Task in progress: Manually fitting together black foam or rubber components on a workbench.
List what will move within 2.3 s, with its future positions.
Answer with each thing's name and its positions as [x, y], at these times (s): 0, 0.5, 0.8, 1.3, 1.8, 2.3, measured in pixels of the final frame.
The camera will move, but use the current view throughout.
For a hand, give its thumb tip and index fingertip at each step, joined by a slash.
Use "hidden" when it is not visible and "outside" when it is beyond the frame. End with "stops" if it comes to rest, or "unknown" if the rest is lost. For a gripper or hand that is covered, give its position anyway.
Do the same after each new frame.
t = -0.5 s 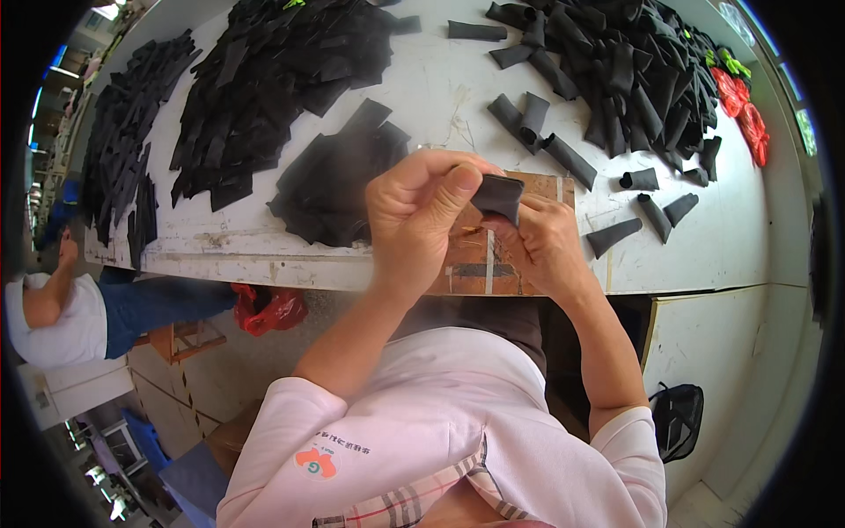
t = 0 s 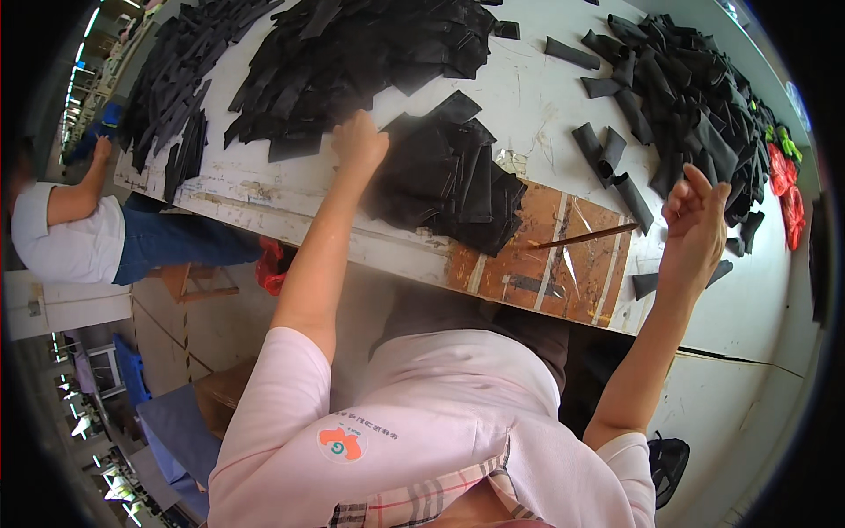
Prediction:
black fabric sleeve: [349, 111] [519, 252] [538, 250] [519, 259] [518, 258] [529, 226]
left hand: [375, 126]/[363, 119] [492, 236]/[488, 226] [510, 237]/[503, 227] [502, 248]/[507, 246] [500, 250]/[500, 244] [493, 242]/[497, 215]
right hand: [724, 187]/[680, 175] [501, 263]/[505, 237] [527, 254]/[535, 255] [525, 278]/[539, 259] [526, 267]/[534, 250] [528, 257]/[522, 271]

